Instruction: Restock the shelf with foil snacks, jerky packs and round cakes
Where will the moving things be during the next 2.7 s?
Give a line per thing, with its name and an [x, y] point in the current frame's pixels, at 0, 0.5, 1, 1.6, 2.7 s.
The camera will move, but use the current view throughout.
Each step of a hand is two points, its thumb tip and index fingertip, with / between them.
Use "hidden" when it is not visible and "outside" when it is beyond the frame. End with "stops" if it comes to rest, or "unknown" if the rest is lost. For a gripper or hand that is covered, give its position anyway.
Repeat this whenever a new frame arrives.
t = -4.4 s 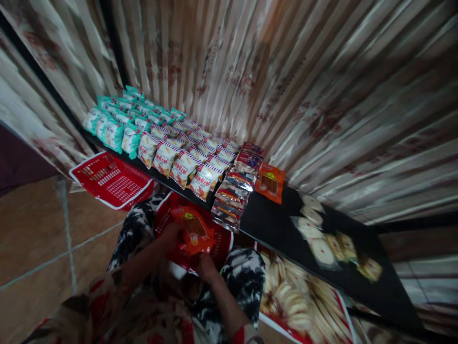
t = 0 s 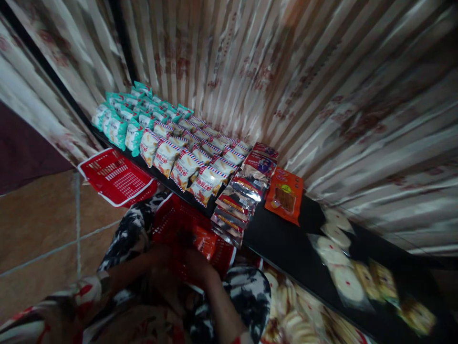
orange jerky pack: [192, 246] [190, 247] [187, 250] [219, 281] [296, 242]

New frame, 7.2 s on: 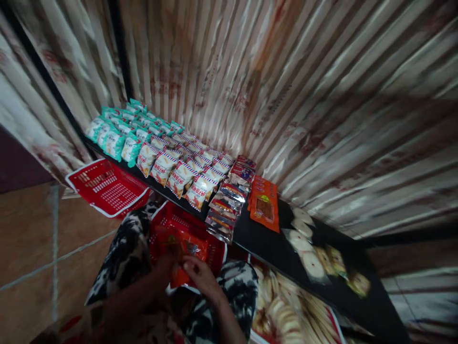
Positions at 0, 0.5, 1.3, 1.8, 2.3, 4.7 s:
orange jerky pack: [174, 254] [172, 268] [261, 266] [269, 231] [266, 213] [266, 215]
right hand: [184, 266]/[181, 261] [185, 288]/[184, 280] [289, 293]/[274, 283] [292, 247]/[283, 247] [286, 226]/[282, 224] [191, 241]/[192, 238]

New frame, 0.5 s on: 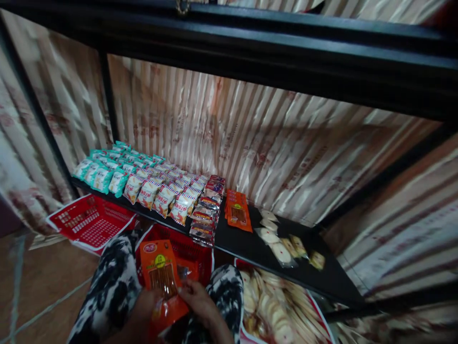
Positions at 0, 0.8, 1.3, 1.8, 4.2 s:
orange jerky pack: [163, 281] [236, 257] [243, 232] [240, 219] [241, 220]
left hand: [165, 291]/[166, 295] [238, 260]/[237, 250] [243, 236]/[236, 226] [237, 222]/[236, 219] unknown
right hand: [176, 289]/[175, 288] [253, 265]/[246, 265] [258, 237]/[253, 241] [254, 224]/[252, 224] [179, 262]/[181, 259]

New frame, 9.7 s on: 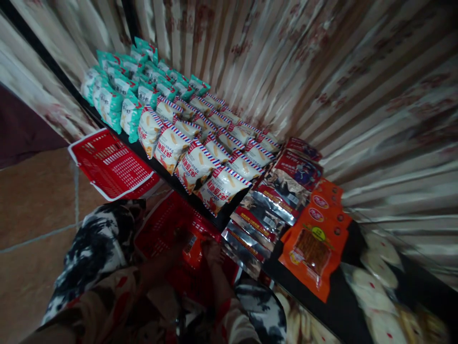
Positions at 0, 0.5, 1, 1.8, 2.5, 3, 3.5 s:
orange jerky pack: hidden [184, 255] [173, 262] [288, 306] [302, 266] [301, 258] [305, 261]

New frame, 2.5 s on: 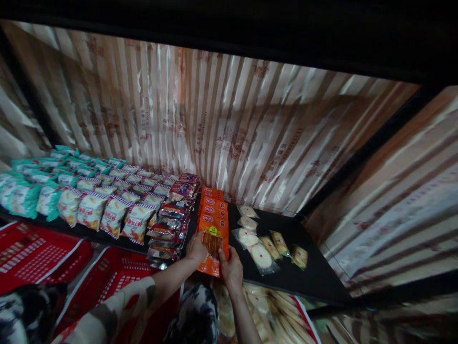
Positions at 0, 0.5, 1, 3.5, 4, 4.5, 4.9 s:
orange jerky pack: hidden hidden hidden [88, 308] [66, 298] [176, 292] [212, 260]
left hand: [202, 250]/[204, 233] [204, 243]/[206, 230] [206, 253]/[208, 242] unknown
right hand: [223, 249]/[224, 246] [224, 246]/[229, 239] [221, 245]/[228, 240] outside/[93, 340] [120, 323]/[116, 307] [196, 289]/[197, 280] [224, 259]/[225, 255]

